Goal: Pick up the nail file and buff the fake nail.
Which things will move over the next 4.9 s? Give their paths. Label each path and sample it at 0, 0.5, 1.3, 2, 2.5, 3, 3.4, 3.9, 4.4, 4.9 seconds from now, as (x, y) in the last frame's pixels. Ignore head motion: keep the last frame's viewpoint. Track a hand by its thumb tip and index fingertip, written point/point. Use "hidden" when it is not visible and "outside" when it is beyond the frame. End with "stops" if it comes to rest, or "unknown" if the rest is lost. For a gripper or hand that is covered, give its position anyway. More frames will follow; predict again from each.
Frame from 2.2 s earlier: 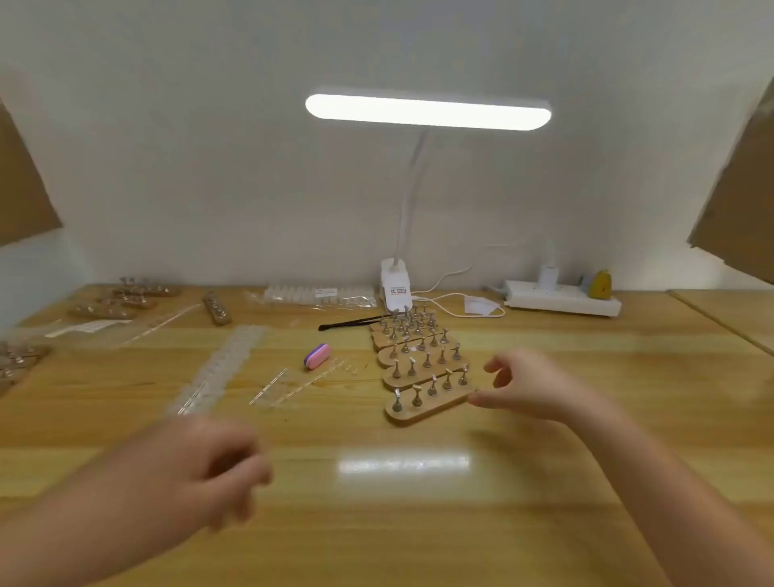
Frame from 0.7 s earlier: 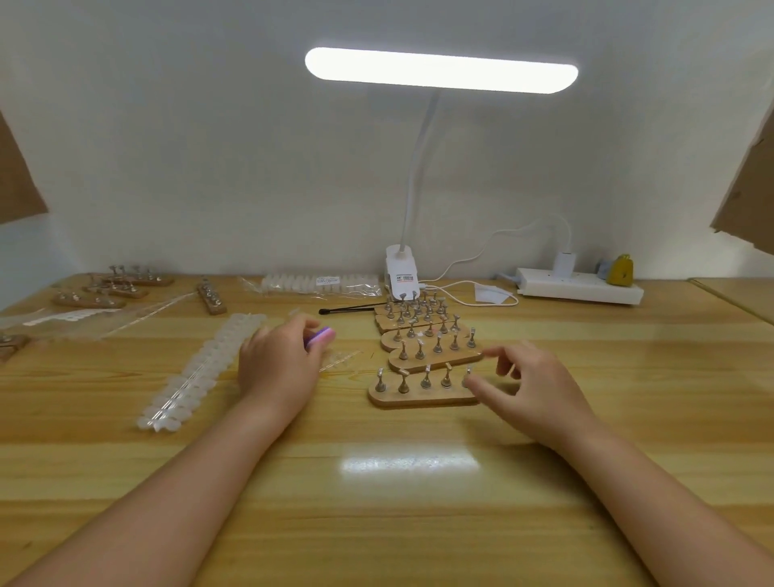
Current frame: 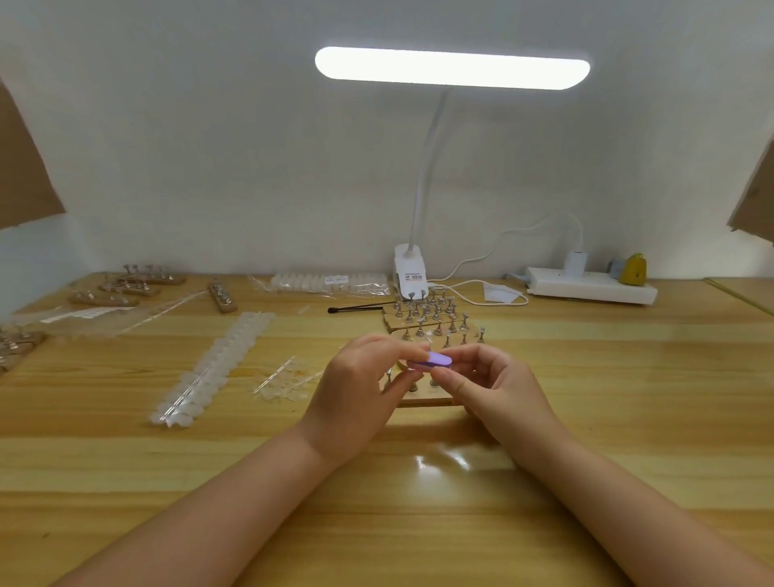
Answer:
pink and purple nail buffer: (431, 361) (448, 350) (451, 346) (451, 349) (452, 348) (452, 347) (439, 346) (420, 359) (408, 357) (353, 321)
short strip of clear nail tips: (277, 378) hidden hidden hidden hidden hidden (356, 340) (386, 337) (405, 334) (421, 345)
left hand: (423, 377)/(429, 346) (320, 395)/(298, 351) (284, 308)/(289, 301) (303, 365)/(284, 368) (295, 378)/(291, 344) (278, 345)/(266, 330) (361, 328)/(353, 310) (419, 371)/(404, 348) (409, 365)/(415, 357) (362, 324)/(361, 334)
right hand: (431, 373)/(435, 357) (449, 360)/(454, 348) (453, 353)/(458, 347) (453, 355)/(458, 347) (453, 355)/(458, 347) (452, 355)/(457, 348) (439, 359)/(446, 342) (426, 371)/(425, 347) (415, 378)/(409, 378) (427, 364)/(431, 379)

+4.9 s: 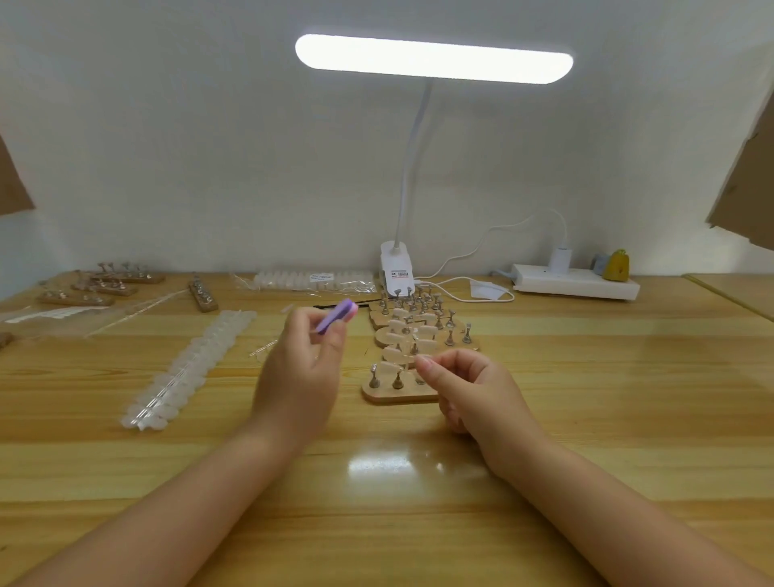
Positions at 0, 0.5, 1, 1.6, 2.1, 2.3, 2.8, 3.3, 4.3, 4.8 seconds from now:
pink and purple nail buffer: (336, 317) (326, 368) (326, 368) (326, 368) (326, 368) (326, 368) (337, 354) (397, 362) (409, 371) (392, 359)
short strip of clear nail tips: (405, 340) (403, 341) (397, 340) (394, 339) (296, 333) (285, 347) (282, 349) stops
single clear fake nail: hidden hidden hidden (408, 376) (417, 366) (416, 367) (406, 367) (413, 363) (423, 364) (421, 359)
left hand: (345, 320)/(344, 330) (349, 334)/(363, 330) (401, 378)/(391, 390) (401, 375)/(402, 383) (316, 342)/(301, 373) (305, 344)/(259, 380) (342, 348)/(340, 342) (396, 366)/(401, 339) (402, 376)/(410, 353) (386, 361)/(390, 343)
right hand: (412, 360)/(416, 375) (410, 366)/(415, 378) (403, 374)/(406, 383) (402, 385)/(400, 388) (419, 379)/(409, 376) (417, 379)/(408, 377) (409, 377)/(400, 379) (412, 371)/(407, 372) (418, 373)/(408, 373) (422, 366)/(412, 366)

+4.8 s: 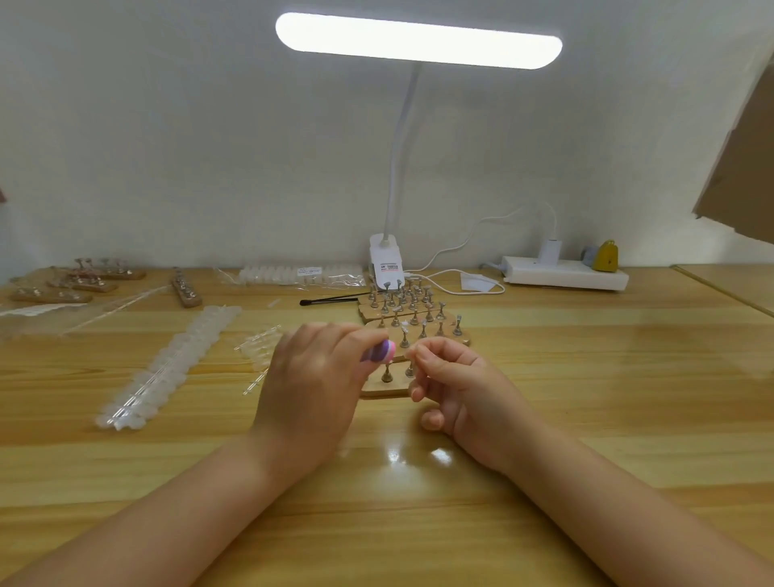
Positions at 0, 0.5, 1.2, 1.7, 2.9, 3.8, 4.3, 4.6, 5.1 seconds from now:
pink and purple nail buffer: (380, 351) (398, 363) (406, 373) (383, 350) (392, 360) (389, 354) (392, 362) (392, 362) (379, 352)
left hand: (375, 353)/(379, 336) (384, 360)/(401, 338) (409, 366)/(405, 349) (380, 355)/(385, 329) (395, 365)/(387, 345) (399, 365)/(391, 341) (406, 372)/(396, 351) (414, 376)/(397, 353) (399, 369)/(370, 345)

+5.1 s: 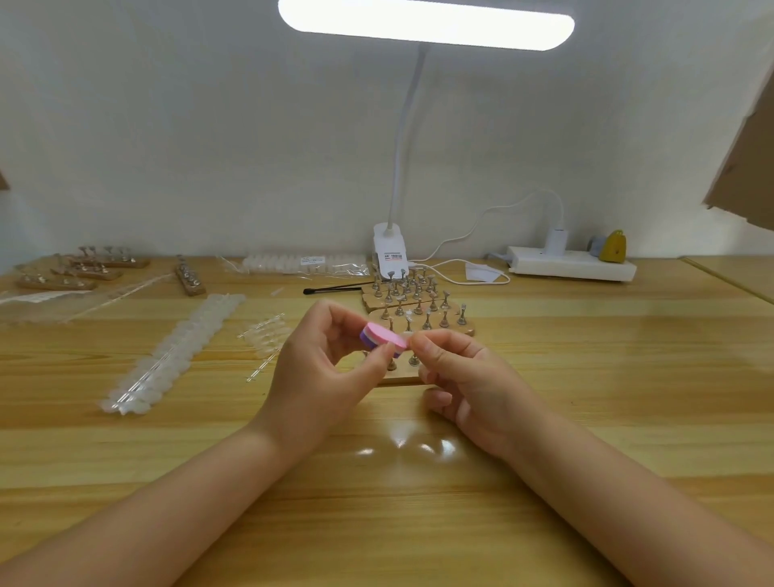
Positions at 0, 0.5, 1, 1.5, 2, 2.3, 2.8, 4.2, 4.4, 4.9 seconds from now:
pink and purple nail buffer: (383, 339) (384, 339) (395, 355) (398, 358) (393, 352) (395, 354) (400, 364) (404, 369) (377, 346) (405, 367)
left hand: (403, 355)/(374, 332) (399, 350)/(378, 329) (404, 356)/(390, 337) (400, 358)/(399, 340) (391, 346)/(402, 330) (391, 349)/(403, 334) (398, 359)/(406, 344) (406, 371)/(394, 352) (378, 347)/(369, 330) (405, 364)/(398, 349)
right hand: (411, 345)/(404, 344) (407, 351)/(404, 352) (406, 353)/(406, 357) (407, 351)/(400, 354) (409, 345)/(399, 354) (408, 344)/(398, 355) (413, 338)/(406, 350) (405, 349)/(415, 361) (406, 351)/(415, 358) (403, 350)/(407, 360)

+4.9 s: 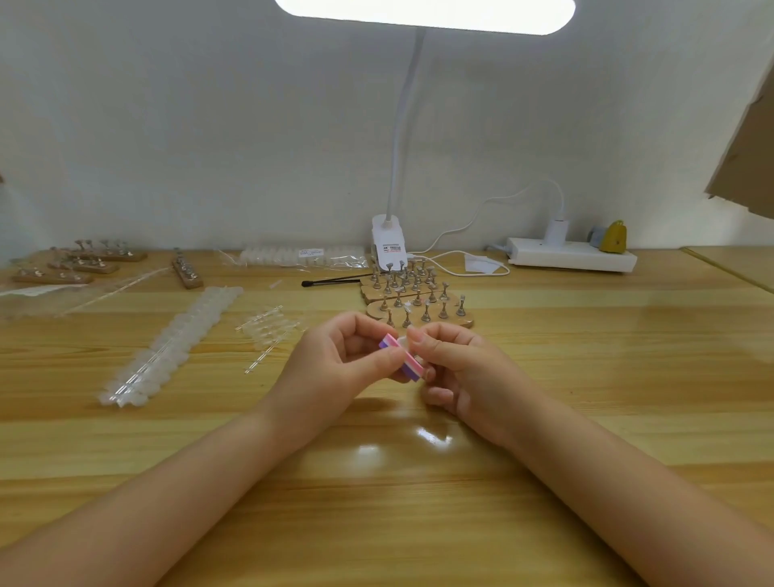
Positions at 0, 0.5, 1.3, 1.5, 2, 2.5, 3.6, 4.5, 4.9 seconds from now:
pink and purple nail buffer: (403, 357) (394, 349) (391, 338) (397, 353) (388, 336) (385, 332) (373, 327) (370, 328) (387, 337)
left hand: (403, 354)/(396, 339) (388, 338)/(394, 327) (383, 333)/(392, 316) (391, 345)/(398, 329) (380, 333)/(390, 313) (375, 328)/(384, 312) (367, 319)/(373, 308) (366, 323)/(365, 306) (386, 335)/(386, 316)

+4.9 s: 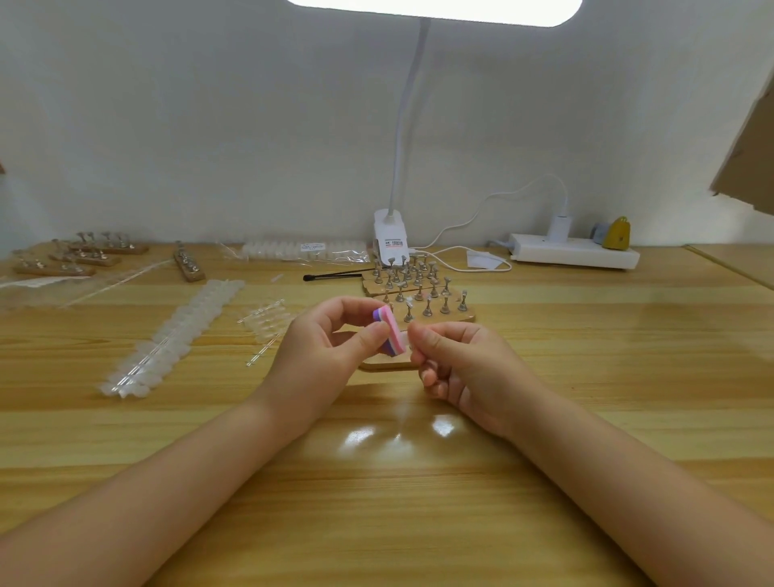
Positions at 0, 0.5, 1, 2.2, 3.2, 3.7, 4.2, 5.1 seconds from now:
pink and purple nail buffer: (389, 330) (393, 335) (396, 340) (399, 343) (392, 337) (382, 326) (332, 343) (337, 345)
single clear fake nail: (406, 336) (409, 337) (410, 338) (413, 336) (414, 336) (411, 333) (417, 322) (473, 300)
left hand: (388, 328)/(388, 309) (388, 330)/(391, 318) (389, 332)/(396, 326) (396, 344)/(386, 334) (393, 338)/(378, 326) (379, 324)/(367, 313) (342, 332)/(341, 324) (376, 335)/(358, 322)
right hand: (406, 331)/(404, 347) (408, 328)/(404, 345) (410, 328)/(403, 345) (414, 326)/(420, 344) (413, 325)/(420, 344) (410, 324)/(416, 346) (414, 313)/(420, 343) (475, 284)/(482, 300)

